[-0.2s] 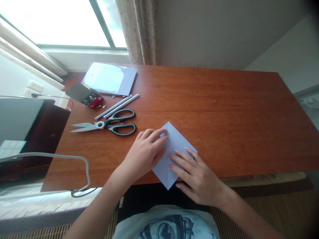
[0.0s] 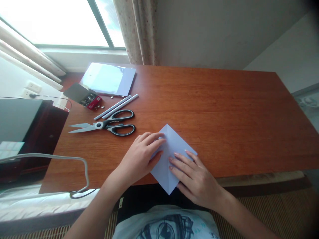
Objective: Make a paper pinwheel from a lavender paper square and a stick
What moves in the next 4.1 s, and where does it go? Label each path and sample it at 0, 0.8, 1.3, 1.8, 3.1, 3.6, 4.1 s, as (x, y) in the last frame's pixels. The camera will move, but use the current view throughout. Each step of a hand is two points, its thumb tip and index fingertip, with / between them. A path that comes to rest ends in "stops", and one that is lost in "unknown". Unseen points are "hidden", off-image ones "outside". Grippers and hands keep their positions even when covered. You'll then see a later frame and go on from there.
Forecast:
lavender paper square: (169, 156) (168, 153) (172, 142) (170, 139) (171, 143) stops
left hand: (161, 150)/(167, 143) (153, 158)/(159, 146) (155, 158)/(160, 144) (160, 160)/(161, 138) (189, 173)/(182, 147) (188, 173)/(184, 148) unknown
right hand: (180, 181)/(169, 170) (186, 165)/(174, 156) (185, 153)/(182, 139) (180, 140)/(176, 128) (176, 127)/(170, 127) (179, 128)/(171, 125) (184, 132)/(174, 129)

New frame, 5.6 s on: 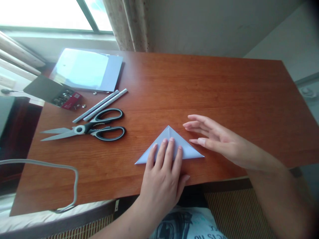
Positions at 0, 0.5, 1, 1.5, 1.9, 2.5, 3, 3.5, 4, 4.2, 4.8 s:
right hand: (198, 140)/(190, 118) (192, 141)/(184, 122) (176, 126)/(166, 128) (175, 130)/(168, 130) (173, 131)/(171, 132) (171, 130)/(169, 133) stops

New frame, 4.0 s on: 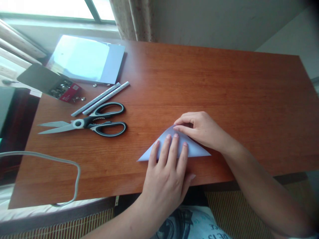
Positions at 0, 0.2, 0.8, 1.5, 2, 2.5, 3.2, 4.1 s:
lavender paper square: (174, 145) (174, 145) (174, 145) (174, 145) (174, 145) (174, 145) (173, 141) (171, 131)
right hand: (175, 126)/(172, 130) (175, 127)/(172, 129) (174, 127)/(172, 129) (175, 127)/(172, 129) (176, 126)/(172, 129) (175, 127)/(173, 130) (174, 121)/(175, 124) (187, 134)/(179, 128)

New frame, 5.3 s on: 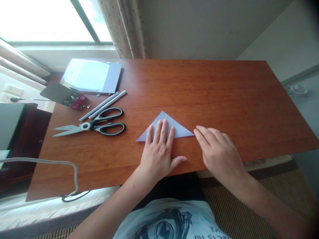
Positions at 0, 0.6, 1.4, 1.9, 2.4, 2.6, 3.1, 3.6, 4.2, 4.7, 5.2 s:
lavender paper square: (164, 128) (164, 129) (163, 129) (163, 129) (163, 130) (163, 130) (165, 129) (166, 129) (168, 128) (166, 126) (168, 122)
left hand: (187, 158)/(174, 127) (170, 172)/(162, 138) (152, 167)/(137, 142) (151, 166)/(138, 143) (151, 166)/(139, 142) (150, 166)/(141, 143) (165, 147)/(167, 135) (166, 145)/(168, 135) (164, 141)/(169, 134) (148, 130)/(138, 114) (167, 131)/(167, 123)
right hand: (201, 144)/(193, 132) (186, 147)/(178, 135) (186, 145)/(178, 135) (186, 145)/(178, 135) (185, 141)/(177, 135) (184, 140)/(177, 135) (185, 135)/(181, 126) (179, 128)/(176, 123) (168, 111)/(168, 113) (171, 108)/(174, 110) (185, 108)/(187, 108)

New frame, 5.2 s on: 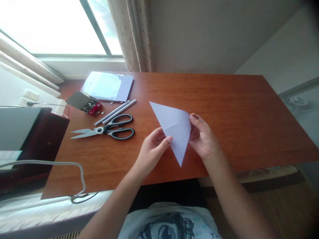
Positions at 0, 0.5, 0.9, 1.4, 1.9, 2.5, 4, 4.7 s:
lavender paper square: (174, 128) (172, 124) (173, 131) (172, 132) (172, 129) (171, 132) (178, 136) (180, 136)
left hand: (173, 137)/(173, 130) (170, 134)/(171, 133) (173, 137)/(175, 135) (174, 139)/(176, 135) (167, 133)/(170, 134) (165, 132)/(168, 133) (173, 137)/(176, 140) (173, 138)/(174, 142)
right hand: (190, 117)/(191, 117) (195, 124)/(195, 119) (174, 139)/(167, 124) (178, 140)/(170, 127) (187, 131)/(183, 125) (197, 128)/(192, 126) (189, 132)/(185, 121) (189, 132)/(187, 121)

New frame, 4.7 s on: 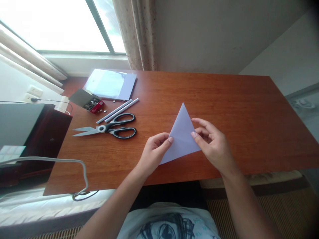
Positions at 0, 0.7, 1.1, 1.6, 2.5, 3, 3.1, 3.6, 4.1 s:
lavender paper square: (183, 137) (181, 136) (179, 137) (177, 129) (174, 133) (179, 122) (180, 122) stops
left hand: (176, 139)/(177, 142) (176, 138)/(178, 141) (177, 139)/(180, 139) (173, 117)/(174, 121) (172, 120)/(171, 123) (171, 119)/(169, 124) (172, 118)/(170, 122) (175, 117)/(173, 120) (174, 116)/(171, 121)
right hand: (192, 134)/(191, 121) (186, 134)/(185, 118) (180, 140)/(178, 129) (182, 126)/(179, 119) (178, 121)/(175, 132) (191, 120)/(177, 125) (184, 121)/(179, 124) (186, 116)/(184, 123) (181, 121)/(181, 121)

